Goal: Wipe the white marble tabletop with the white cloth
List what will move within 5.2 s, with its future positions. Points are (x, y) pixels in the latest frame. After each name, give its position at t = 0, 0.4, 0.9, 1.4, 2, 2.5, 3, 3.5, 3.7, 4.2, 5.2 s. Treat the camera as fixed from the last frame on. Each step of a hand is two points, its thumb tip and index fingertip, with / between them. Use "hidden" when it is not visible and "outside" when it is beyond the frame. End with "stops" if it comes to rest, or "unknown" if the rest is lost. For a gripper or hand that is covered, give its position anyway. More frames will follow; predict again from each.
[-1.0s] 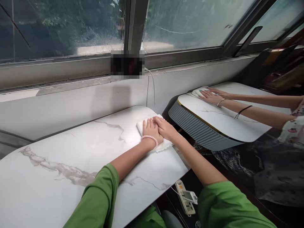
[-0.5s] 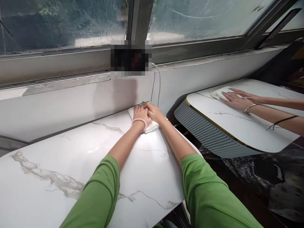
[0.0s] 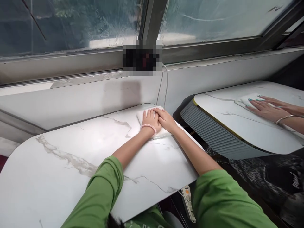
folded white cloth: (154, 124) (176, 160) (162, 151) (137, 122) (135, 127) (149, 169) (137, 150) (117, 121) (116, 120) (126, 165) (106, 135)
left hand: (160, 120)/(157, 111) (185, 159)/(180, 142) (171, 151)/(171, 139) (142, 117)/(142, 111) (141, 122)/(139, 115) (157, 170)/(155, 153) (144, 147)/(144, 135) (119, 116)/(120, 110) (120, 117)/(120, 111) (131, 164)/(129, 148) (107, 132)/(109, 123)
right hand: (159, 117)/(151, 110) (184, 153)/(174, 139) (172, 145)/(165, 137) (143, 115)/(138, 112) (142, 118)/(136, 115) (155, 162)/(151, 152) (143, 143)/(139, 139) (121, 114)/(117, 113) (121, 114)/(118, 113) (129, 159)/(122, 149) (107, 128)/(104, 125)

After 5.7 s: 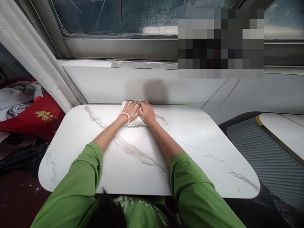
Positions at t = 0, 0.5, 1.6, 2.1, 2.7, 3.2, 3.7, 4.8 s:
folded white cloth: (135, 113) (132, 167) (113, 112) (109, 130) (97, 163) (95, 115) (85, 129) (84, 116)
left hand: (139, 111)/(140, 105) (137, 166)/(138, 150) (114, 109)/(118, 104) (109, 127)/(112, 120) (98, 161)/(102, 147) (94, 112)/(99, 108) (84, 126)/(88, 120) (82, 113)/(87, 108)
right hand: (140, 109)/(137, 106) (135, 161)/(132, 147) (117, 109)/(116, 102) (111, 126)/(109, 117) (99, 160)/(97, 145) (95, 112)/(96, 105) (85, 126)/(85, 117) (83, 113)/(83, 106)

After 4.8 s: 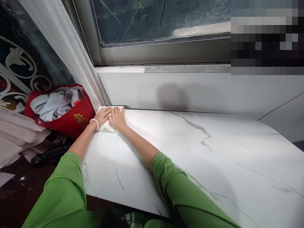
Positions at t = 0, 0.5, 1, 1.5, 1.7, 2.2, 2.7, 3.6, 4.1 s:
folded white cloth: (110, 119) (107, 128) (101, 171) (117, 135) (126, 121) (130, 131) (148, 179) (151, 121) (156, 129)
left hand: (109, 116)/(113, 111) (108, 126)/(112, 120) (103, 172)/(108, 156) (118, 133)/(120, 126) (126, 119)/(129, 114) (131, 129)/(133, 122) (152, 183)/(154, 164) (152, 118)/(155, 111) (158, 125)/(159, 118)
right hand: (110, 116)/(111, 109) (110, 125)/(109, 116) (104, 171)/(101, 154) (120, 133)/(118, 123) (129, 118)/(127, 110) (133, 128)/(130, 119) (152, 180)/(145, 160) (156, 116)/(151, 110) (160, 123)/(156, 117)

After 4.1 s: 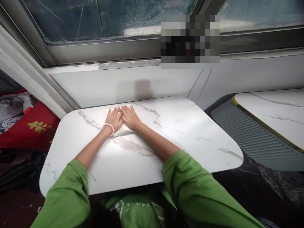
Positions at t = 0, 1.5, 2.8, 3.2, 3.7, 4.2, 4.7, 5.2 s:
folded white cloth: (121, 121) (137, 109) (188, 148) (173, 125) (161, 108) (167, 113) (219, 147) (205, 132)
left hand: (121, 118)/(122, 111) (140, 107)/(140, 102) (197, 151)/(194, 137) (178, 123)/(178, 114) (166, 104)/(166, 100) (172, 109)/(171, 103) (233, 148)/(228, 134) (215, 131)/(211, 119)
right hand: (122, 115)/(119, 110) (142, 104)/(136, 101) (194, 144)/(185, 134) (178, 118)/(171, 113) (167, 101)/(161, 98) (172, 107)/(166, 103) (228, 143)/(216, 134) (214, 127)/(204, 120)

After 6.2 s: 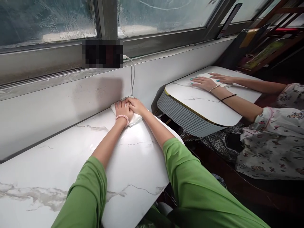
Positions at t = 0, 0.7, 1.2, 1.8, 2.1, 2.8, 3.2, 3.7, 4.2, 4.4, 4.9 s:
folded white cloth: (127, 111) (136, 120) (163, 155) (144, 137) (114, 126) (124, 149) (145, 175) (124, 164) (96, 134) (95, 132) (98, 145)
left hand: (130, 108)/(129, 102) (140, 117)/(137, 109) (170, 152)/(163, 137) (148, 134)/(145, 123) (117, 120)/(115, 113) (129, 143)/(123, 131) (151, 173)/(145, 154) (129, 162)/(126, 145) (97, 129)/(97, 121) (96, 127)/(95, 119) (101, 141)/(98, 131)
right hand: (130, 106)/(125, 104) (139, 114)/(133, 111) (167, 148)/(158, 139) (147, 131)/(140, 126) (117, 118)/(111, 116) (127, 140)/(119, 136) (149, 170)/(138, 160) (127, 158)/(118, 149) (97, 127)/(92, 124) (96, 124)/(91, 123) (99, 139)/(94, 135)

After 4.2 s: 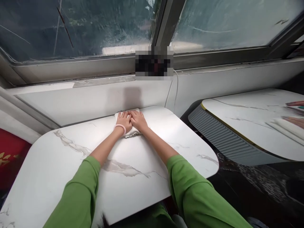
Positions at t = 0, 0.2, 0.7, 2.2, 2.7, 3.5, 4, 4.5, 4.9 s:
folded white cloth: (129, 124) (128, 122) (130, 133) (121, 138) (115, 126) (115, 187) (97, 136) (94, 135) (96, 170)
left hand: (131, 120)/(131, 114) (130, 118)/(130, 112) (134, 130)/(132, 122) (122, 133)/(122, 125) (117, 123)/(118, 117) (118, 185)/(116, 165) (96, 132)/(99, 125) (95, 133)/(96, 125) (97, 169)/(99, 154)
right hand: (132, 118)/(127, 115) (131, 116)/(127, 114) (133, 128)/(128, 124) (122, 131)/(117, 128) (117, 120)/(114, 119) (115, 179)/(106, 168) (96, 130)/(93, 126) (96, 130)/(92, 127) (96, 166)/(91, 156)

